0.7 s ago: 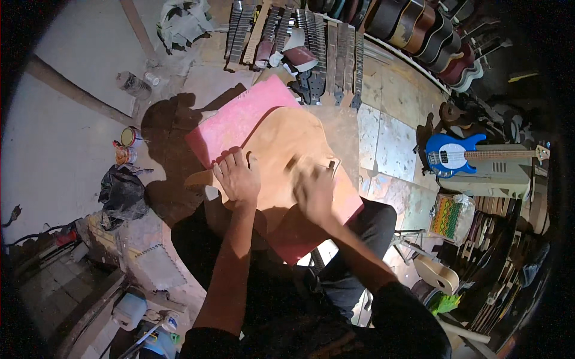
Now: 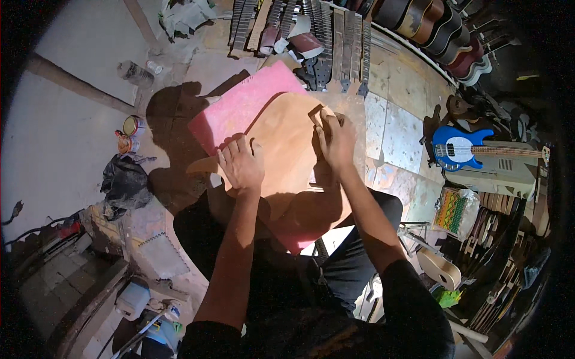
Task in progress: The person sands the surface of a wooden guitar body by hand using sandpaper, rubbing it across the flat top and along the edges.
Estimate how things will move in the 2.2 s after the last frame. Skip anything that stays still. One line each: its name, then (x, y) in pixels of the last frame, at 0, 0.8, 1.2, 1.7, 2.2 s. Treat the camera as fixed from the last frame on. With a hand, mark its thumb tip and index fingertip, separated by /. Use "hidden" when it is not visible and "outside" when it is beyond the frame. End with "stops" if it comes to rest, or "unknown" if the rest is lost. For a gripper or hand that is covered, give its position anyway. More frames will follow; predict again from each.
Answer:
sanding block with sandpaper: (322, 117) (324, 108) (325, 110) (303, 155) (293, 174)
right hand: (314, 134)/(319, 118) (311, 148)/(315, 132) (312, 137)/(318, 121) (299, 166)/(305, 158) (300, 177)/(301, 164)

